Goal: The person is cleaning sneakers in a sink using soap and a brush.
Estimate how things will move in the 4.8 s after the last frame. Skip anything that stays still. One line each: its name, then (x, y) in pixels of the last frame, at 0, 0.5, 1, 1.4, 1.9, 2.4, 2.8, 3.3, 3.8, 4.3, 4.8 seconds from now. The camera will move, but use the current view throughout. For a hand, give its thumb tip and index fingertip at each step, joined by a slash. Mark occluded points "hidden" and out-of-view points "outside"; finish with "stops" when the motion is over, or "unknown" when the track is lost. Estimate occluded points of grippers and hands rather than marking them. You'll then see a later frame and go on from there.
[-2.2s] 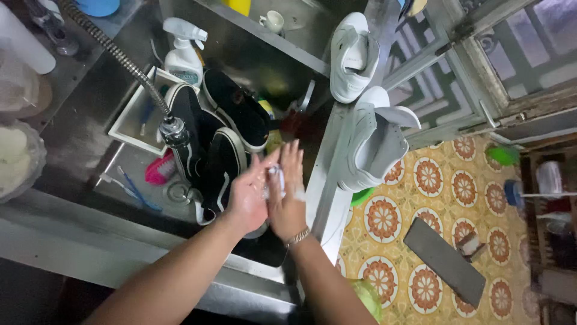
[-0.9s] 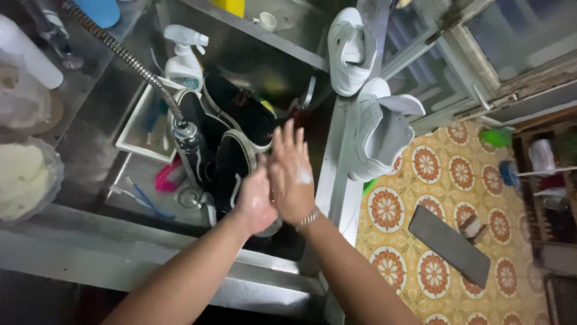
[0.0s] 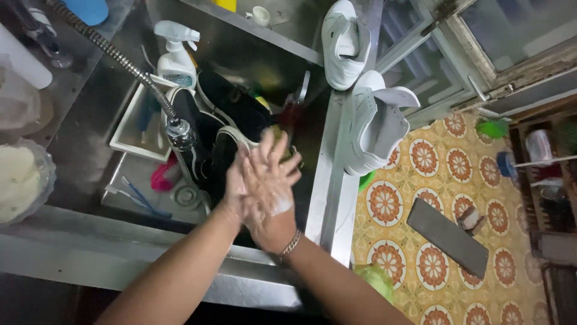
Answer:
left hand: (240, 145)/(274, 129) (260, 159)/(277, 139) (267, 153)/(293, 146) (267, 156)/(291, 149) (234, 142)/(263, 123) (228, 145)/(270, 129) (239, 146)/(270, 135) (241, 157)/(276, 144) (251, 147)/(274, 139) (236, 143)/(267, 138) (238, 147)/(272, 132)
right hand: (246, 199)/(245, 161) (234, 184)/(250, 134) (269, 150)/(281, 113) (266, 153)/(274, 118) (241, 184)/(250, 143) (205, 214)/(209, 163) (229, 192)/(226, 154) (233, 166)/(246, 122) (245, 146)/(256, 107) (245, 168)/(249, 135) (231, 192)/(229, 161)

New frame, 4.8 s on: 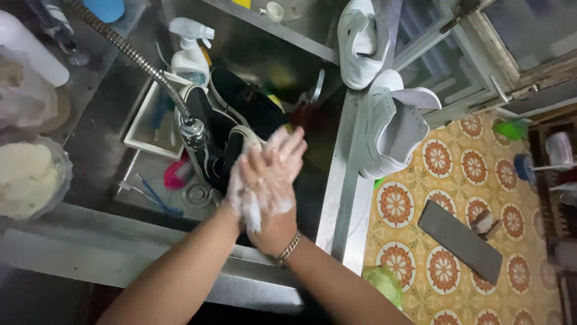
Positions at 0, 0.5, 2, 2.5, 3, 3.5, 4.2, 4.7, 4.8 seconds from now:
left hand: (253, 146)/(288, 131) (259, 146)/(287, 130) (274, 167)/(260, 147) (261, 153)/(283, 133) (269, 150)/(290, 141) (250, 145)/(281, 137) (257, 150)/(285, 137) (243, 142)/(269, 124) (242, 146)/(276, 129)
right hand: (245, 192)/(244, 160) (239, 179)/(252, 129) (254, 164)/(263, 132) (249, 162)/(258, 122) (266, 148)/(274, 113) (255, 170)/(261, 138) (263, 146)/(272, 114) (245, 182)/(243, 146) (229, 186)/(230, 144)

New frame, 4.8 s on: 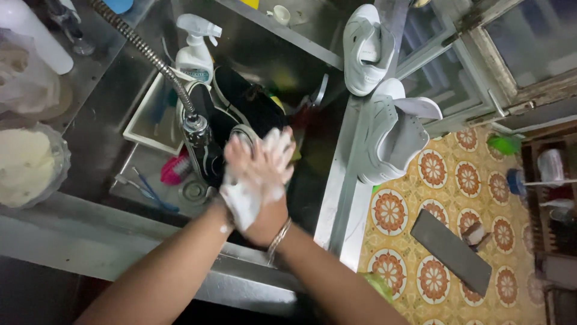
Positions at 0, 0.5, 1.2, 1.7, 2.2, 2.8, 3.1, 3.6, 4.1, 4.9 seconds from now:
white shoelaces: hidden hidden (295, 160) (276, 154) (269, 157) (267, 149) (266, 150) (267, 149) (254, 151) (266, 154)
flexible metal faucet: (162, 70) (162, 70) (162, 70) (162, 70) (128, 53) (131, 57) (131, 57) (131, 57) (143, 52) (165, 48)
left hand: (244, 148)/(277, 133) (257, 154)/(286, 144) (224, 130)/(239, 126) (175, 136)/(173, 140) (120, 26)/(108, 28) (211, 138)/(213, 134) (193, 132)/(191, 133) (160, 114)/(175, 117) (185, 108)/(196, 112) (192, 99)/(211, 120)
right hand: (229, 188)/(232, 145) (243, 180)/(250, 130) (319, 128)/(301, 154) (291, 120)/(287, 144) (269, 124)/(271, 144) (269, 120)/(272, 141) (267, 121)/(272, 141) (267, 122)/(269, 139) (255, 128)/(252, 137) (276, 120)/(269, 141)

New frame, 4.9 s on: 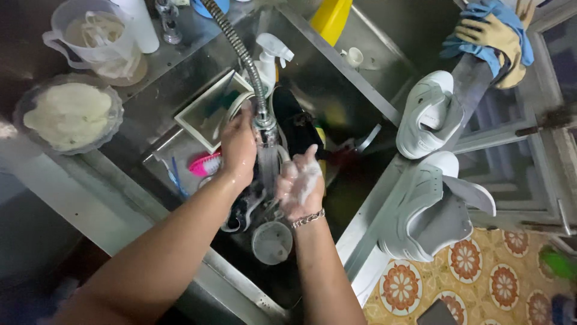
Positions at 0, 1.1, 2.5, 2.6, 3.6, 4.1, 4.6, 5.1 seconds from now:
white shoelaces: (294, 179) (304, 171) (292, 175) (259, 173) (247, 149) (258, 137) (268, 141) (295, 164)
flexible metal faucet: (242, 52) (231, 67) (231, 67) (231, 67) (231, 67) (244, 60) (261, 56) (235, 60)
left hand: (246, 104)/(255, 129) (294, 141)/(324, 141) (292, 170)/(301, 158) (262, 162)/(268, 157) (240, 141)/(251, 141) (235, 110)/(266, 120) (262, 108)/(297, 116) (272, 144)/(303, 143)
right hand: (317, 150)/(301, 168) (322, 156)/(325, 132) (348, 144)/(370, 132) (344, 143)/(356, 132) (309, 146)/(310, 141) (290, 157)/(290, 152) (274, 170)/(266, 159) (336, 141)/(322, 146)

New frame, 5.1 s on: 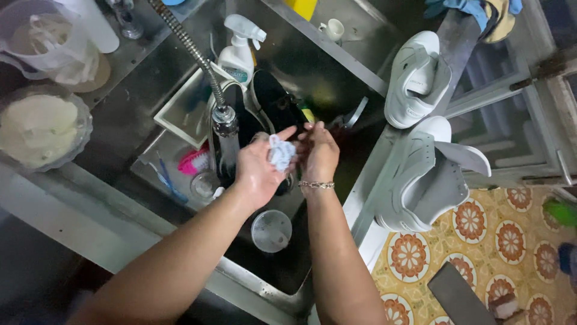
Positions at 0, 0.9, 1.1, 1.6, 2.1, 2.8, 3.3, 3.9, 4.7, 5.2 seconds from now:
white shoelaces: (280, 152) (300, 122) (301, 116) (301, 119) (291, 121) outside (33, 37) stops
black sneaker with white stripe: (239, 176) (239, 176) (239, 176) (239, 176) (239, 176) (239, 176) (239, 176) (239, 176) (247, 204) (292, 272)
flexible metal faucet: (200, 60) (200, 60) (200, 60) (200, 60) (200, 60) (200, 60) (200, 60) (178, 35) (197, 47) (197, 47)
left hand: (253, 134)/(285, 129) (274, 111)/(305, 99) (287, 117)/(300, 95) (283, 117)/(294, 91) (267, 113)/(296, 96) outside (110, 78)/(120, 70) (143, 58)/(139, 31) (216, 284)/(216, 276) (193, 205)/(197, 187)
right hand: (319, 122)/(304, 129) (339, 125)/(328, 117) (307, 125)/(315, 110) (332, 123)/(326, 104) (304, 133)/(308, 128) (318, 125)/(304, 120) (310, 123)/(300, 118) (307, 123)/(299, 119) (257, 154)/(276, 144) (341, 161)/(333, 155)

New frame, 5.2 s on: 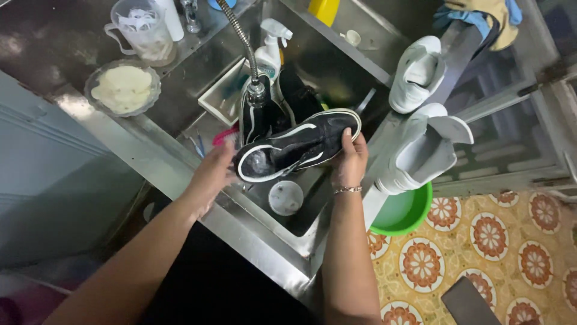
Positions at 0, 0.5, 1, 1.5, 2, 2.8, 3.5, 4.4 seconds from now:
black sneaker with white stripe: (298, 147) (278, 152) (265, 152) (269, 154) (270, 145) (269, 135) (219, 108) (174, 109)
pink scrub brush: (225, 137) (225, 137) (225, 137) (225, 137) (225, 137) hidden hidden (325, 173)
left hand: (229, 145)/(231, 139) (235, 156)/(259, 158) (224, 156)/(250, 163) (217, 166)/(242, 172) (245, 182)/(243, 152) (241, 176)/(224, 135) (206, 160)/(173, 130) (201, 160)/(161, 125)
right hand: (347, 129)/(341, 125) (321, 140)/(326, 124) (303, 140)/(309, 137) (322, 135)/(331, 133) (315, 136)/(318, 128) (332, 125)/(307, 112) (219, 154)/(214, 141) (322, 180)/(320, 169)

